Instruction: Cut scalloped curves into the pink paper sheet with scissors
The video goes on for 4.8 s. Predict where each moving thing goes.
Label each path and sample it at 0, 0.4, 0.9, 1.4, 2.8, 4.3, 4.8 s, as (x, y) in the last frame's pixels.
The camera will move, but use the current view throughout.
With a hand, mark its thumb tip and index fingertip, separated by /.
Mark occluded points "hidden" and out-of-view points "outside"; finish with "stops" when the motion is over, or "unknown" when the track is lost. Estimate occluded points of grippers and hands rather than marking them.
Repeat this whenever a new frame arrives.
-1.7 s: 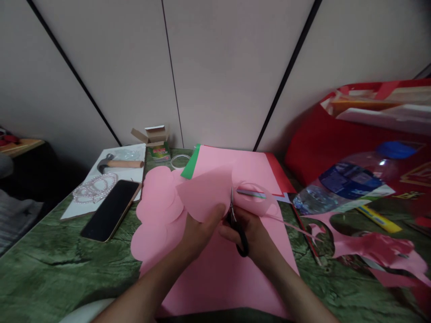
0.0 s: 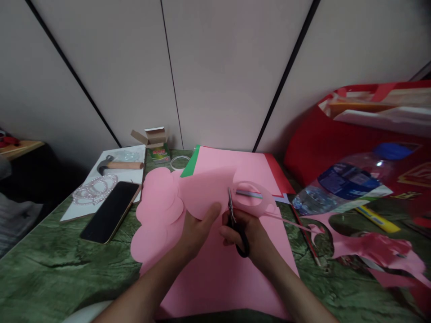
black-handled scissors: (234, 223) (231, 226) (233, 226) (234, 225) (234, 225) (233, 231) (279, 220)
pink paper piece: (205, 194) (204, 193) (206, 197) (207, 197) (206, 195) (186, 189) (187, 189)
left hand: (217, 203)/(218, 200) (217, 202)/(217, 202) (222, 208)/(223, 208) (221, 208)/(221, 208) (220, 207)/(222, 221) (202, 194)/(206, 205) (201, 192)/(206, 197)
right hand: (215, 231)/(227, 228) (214, 232)/(224, 232) (215, 235)/(220, 223) (216, 235)/(224, 227) (215, 232)/(227, 230) (226, 239)/(228, 230) unknown

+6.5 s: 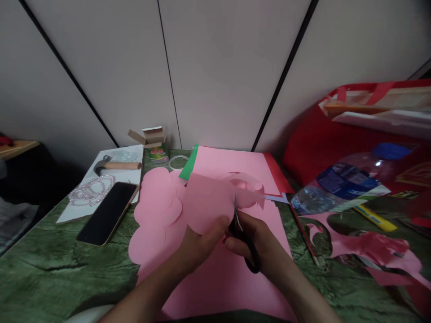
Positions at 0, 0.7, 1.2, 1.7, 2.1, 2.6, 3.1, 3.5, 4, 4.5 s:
left hand: (223, 218)/(226, 228) (223, 218)/(225, 220) (225, 220)/(228, 236) (224, 219)/(228, 235) (218, 213)/(220, 221) (216, 209)/(219, 215) (224, 215)/(225, 212) (223, 216)/(224, 209) (221, 214)/(225, 218) (220, 213)/(223, 218)
right hand: (222, 244)/(229, 236) (221, 242)/(230, 238) (222, 240)/(232, 239) (223, 238)/(234, 240) (222, 238)/(234, 241) (216, 244)/(229, 245) (221, 244)/(231, 240) stops

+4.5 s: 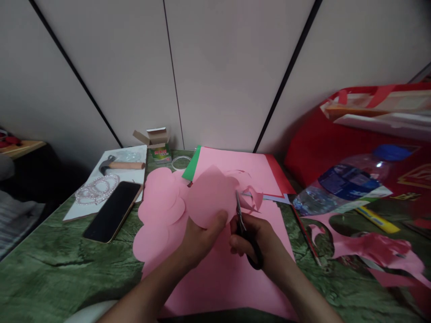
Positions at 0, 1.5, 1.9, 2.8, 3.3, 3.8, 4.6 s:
left hand: (224, 212)/(227, 216) (227, 210)/(225, 204) (227, 211)/(225, 206) (223, 209)/(222, 206) (219, 204)/(220, 214) (228, 215)/(229, 217) (228, 215)/(230, 221)

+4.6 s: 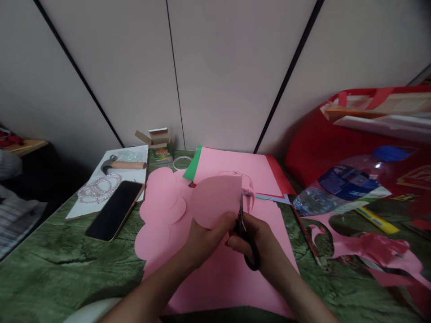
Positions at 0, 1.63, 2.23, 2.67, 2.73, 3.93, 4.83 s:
black-handled scissors: (243, 231) (312, 202) (238, 235) (240, 232) (241, 231) stops
pink paper piece: (215, 201) (202, 191) (211, 196) (212, 199) (212, 198) (216, 202) (215, 202)
left hand: (229, 214)/(231, 219) (216, 197)/(222, 207) (221, 204)/(225, 210) (222, 208)/(225, 214) (222, 209)/(225, 217) (226, 213)/(230, 210) (227, 214)/(232, 227)
right hand: (224, 238)/(234, 234) (306, 244)/(289, 237) (219, 237)/(225, 238) (223, 239)/(226, 234) (225, 238)/(228, 233) (222, 235)/(233, 235) (224, 234)/(233, 234)

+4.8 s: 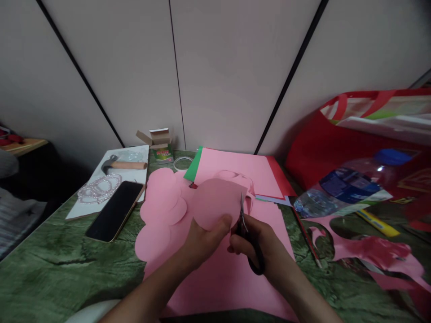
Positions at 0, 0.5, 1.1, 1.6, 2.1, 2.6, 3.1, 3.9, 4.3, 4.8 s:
black-handled scissors: (245, 232) (245, 233) (242, 236) (259, 253) (259, 270) (255, 262) (257, 264) (250, 258) stops
pink paper piece: (217, 204) (215, 202) (212, 200) (222, 213) (221, 229) (221, 226) stops
left hand: (229, 216)/(234, 230) (225, 215)/(225, 223) (221, 206)/(224, 207) (233, 226)/(236, 217) (232, 242)/(232, 231) (233, 238)/(233, 228) (233, 240)/(233, 224) (229, 231)/(230, 232) (232, 237)/(228, 225) (231, 237)/(229, 234)
right hand: (226, 237)/(234, 236) (225, 236)/(235, 240) (224, 238)/(232, 243) (236, 253)/(237, 247) (243, 282)/(243, 267) (237, 271)/(241, 261) (236, 272)/(243, 263) (233, 262)/(238, 260) (232, 265)/(238, 257) (233, 264)/(235, 257)

